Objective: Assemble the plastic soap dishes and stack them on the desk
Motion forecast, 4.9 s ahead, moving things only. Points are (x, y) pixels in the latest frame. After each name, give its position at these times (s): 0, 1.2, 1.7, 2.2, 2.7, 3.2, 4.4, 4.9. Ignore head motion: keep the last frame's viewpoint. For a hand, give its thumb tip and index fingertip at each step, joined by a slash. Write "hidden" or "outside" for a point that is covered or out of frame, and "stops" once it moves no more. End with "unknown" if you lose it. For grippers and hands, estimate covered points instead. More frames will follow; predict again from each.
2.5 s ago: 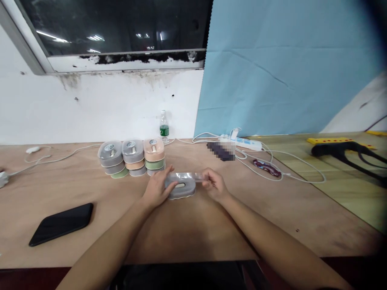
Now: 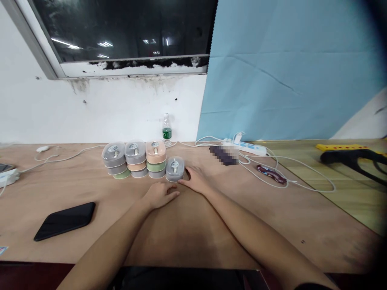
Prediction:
clear plastic soap dish lid: (175, 166) (176, 163) (176, 163) (176, 163) (176, 163) (175, 165) (189, 166) (189, 166)
grey soap dish tray: (175, 172) (176, 168) (176, 168) (176, 168) (176, 168) (176, 170) (180, 182) (180, 181)
left hand: (178, 193)/(179, 189) (176, 195)/(176, 183) (176, 196)/(176, 183) (176, 196)/(176, 183) (176, 197)/(176, 184) (176, 194)/(177, 185) (177, 194)/(175, 178) (177, 196)/(175, 179)
right hand: (179, 181)/(183, 168) (183, 178)/(183, 171) (183, 178)/(183, 172) (183, 178)/(183, 172) (185, 179)/(185, 171) (181, 183)/(179, 168) (195, 168)/(198, 164) (191, 171)/(194, 174)

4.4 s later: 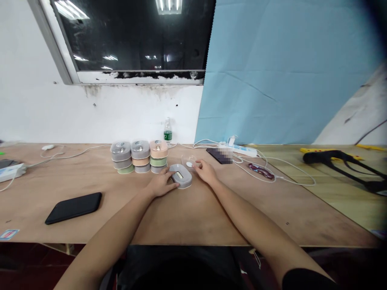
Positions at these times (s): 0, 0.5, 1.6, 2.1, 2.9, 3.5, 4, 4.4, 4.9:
clear plastic soap dish lid: (189, 162) (188, 161) (188, 152) stops
grey soap dish tray: (180, 176) (181, 175) (177, 167) (176, 168) (204, 151) (194, 150) (198, 155) (191, 155) (189, 154)
cream soap dish base: hidden hidden (180, 184) (182, 186) (183, 181) (189, 180) (184, 179) (184, 178) (182, 175)
left hand: (178, 185)/(176, 172) (178, 186)/(176, 173) (177, 178)/(171, 171) (180, 182)/(179, 177) (183, 197)/(179, 189) (188, 196)/(186, 186) (185, 194)/(184, 183) (183, 190)/(182, 182) (176, 179)/(179, 169)
right hand: (194, 165)/(196, 161) (190, 167)/(193, 170) (186, 173)/(185, 161) (182, 177)/(179, 168) (204, 156)/(207, 157) (192, 157)/(194, 158) (198, 161)/(201, 159) (196, 162)/(196, 152) (185, 186)/(183, 177)

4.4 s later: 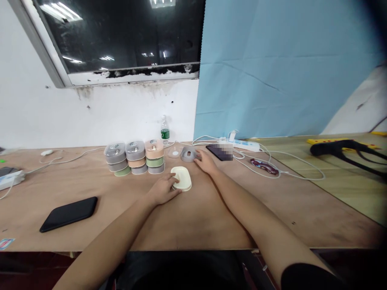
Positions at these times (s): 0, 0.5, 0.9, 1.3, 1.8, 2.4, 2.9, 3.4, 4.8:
cream soap dish base: (181, 178) (179, 175) (198, 166) (198, 153) stops
clear plastic soap dish lid: (154, 146) (154, 146) (154, 146) (154, 146) (154, 146) (154, 146) (154, 146) (153, 147) (183, 163)
peach soap dish tray: (154, 150) (154, 150) (154, 150) (154, 150) (154, 150) (154, 150) (154, 150) (154, 151) (179, 178)
left hand: (181, 191)/(180, 182) (173, 180)/(175, 169) (166, 174)/(167, 167) (172, 178)/(171, 170) (173, 180)/(173, 173) (174, 183)/(175, 176) (174, 183)/(175, 176) (171, 180)/(170, 176) (174, 187)/(167, 163)
right hand: (195, 160)/(194, 150) (182, 186)/(180, 177) (192, 175)/(193, 173) (199, 160)/(196, 156) (199, 155)/(194, 151) (185, 159)/(186, 157) (192, 156)/(194, 157) (152, 159)/(159, 140) (192, 165)/(189, 161)

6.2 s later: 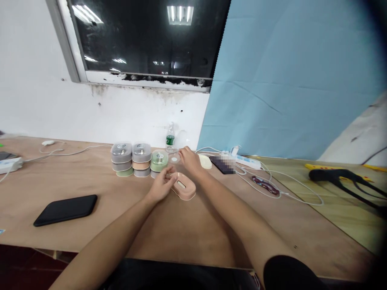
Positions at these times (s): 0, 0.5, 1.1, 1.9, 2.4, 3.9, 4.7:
peach soap dish tray: (183, 186) (183, 186) (182, 186) (185, 178) (180, 164) (190, 157) (191, 158)
cream soap dish base: hidden hidden hidden (185, 192) (185, 192) (185, 193) (184, 182)
left hand: (176, 177)/(172, 166) (178, 186)/(178, 178) (181, 196)/(177, 177) (181, 196)/(177, 173) (175, 178)/(174, 173) (181, 189)/(181, 184) (181, 187)/(178, 182)
right hand: (180, 154)/(178, 154) (174, 159)/(174, 160) (185, 180)/(183, 174) (190, 181)/(192, 172) (195, 181)/(198, 165) (194, 161)/(191, 158) (190, 189)/(188, 179)

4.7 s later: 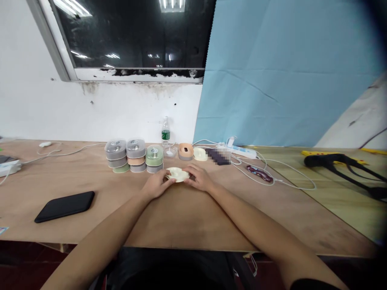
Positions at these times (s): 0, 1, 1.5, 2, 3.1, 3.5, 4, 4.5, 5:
cream soap dish base: (178, 174) (181, 170) (180, 170) (208, 150) (200, 152) stops
clear plastic soap dish lid: (154, 151) (154, 151) (154, 151) (154, 151) (157, 155) (157, 156) (175, 164) (182, 180) (178, 178)
green soap dish tray: (154, 156) (154, 156) (154, 156) (154, 156) (158, 160) (158, 161) (175, 169) (182, 184) (178, 183)
left hand: (175, 180)/(172, 175) (171, 177)/(174, 173) (170, 176)/(170, 166) (171, 178)/(171, 171) (162, 171)/(159, 157) (161, 173)/(159, 157) (173, 184)/(174, 168) (180, 200)/(181, 175) (177, 195)/(179, 174)
right hand: (184, 181)/(182, 171) (191, 171)/(187, 164) (194, 170)/(188, 163) (219, 154)/(219, 152) (200, 157)/(204, 153) (201, 157)/(201, 154) (201, 155)/(200, 151) (191, 160)/(188, 159) (189, 161)/(186, 160)

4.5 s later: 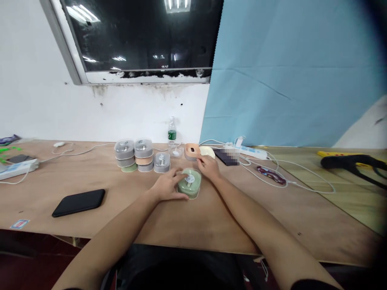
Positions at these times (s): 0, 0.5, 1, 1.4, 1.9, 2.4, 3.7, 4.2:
clear plastic soap dish lid: (189, 180) (186, 178) (185, 177) (182, 167) (173, 169) (174, 150) stops
green soap dish tray: (189, 184) (185, 183) (184, 182) (181, 186) (181, 186) (181, 185) (181, 185) (176, 169)
left hand: (187, 200)/(188, 175) (185, 195)/(186, 174) (183, 191)/(185, 173) (180, 179)/(178, 166) (162, 160)/(166, 160) (184, 187)/(183, 179) (184, 199)/(184, 177) (178, 176)/(177, 168)
right hand: (198, 160)/(195, 159) (196, 162)/(193, 160) (196, 162)/(193, 160) (195, 162)/(193, 158) (184, 169)/(181, 165) (179, 154)/(179, 151) (183, 157)/(181, 152) (187, 164)/(185, 158)

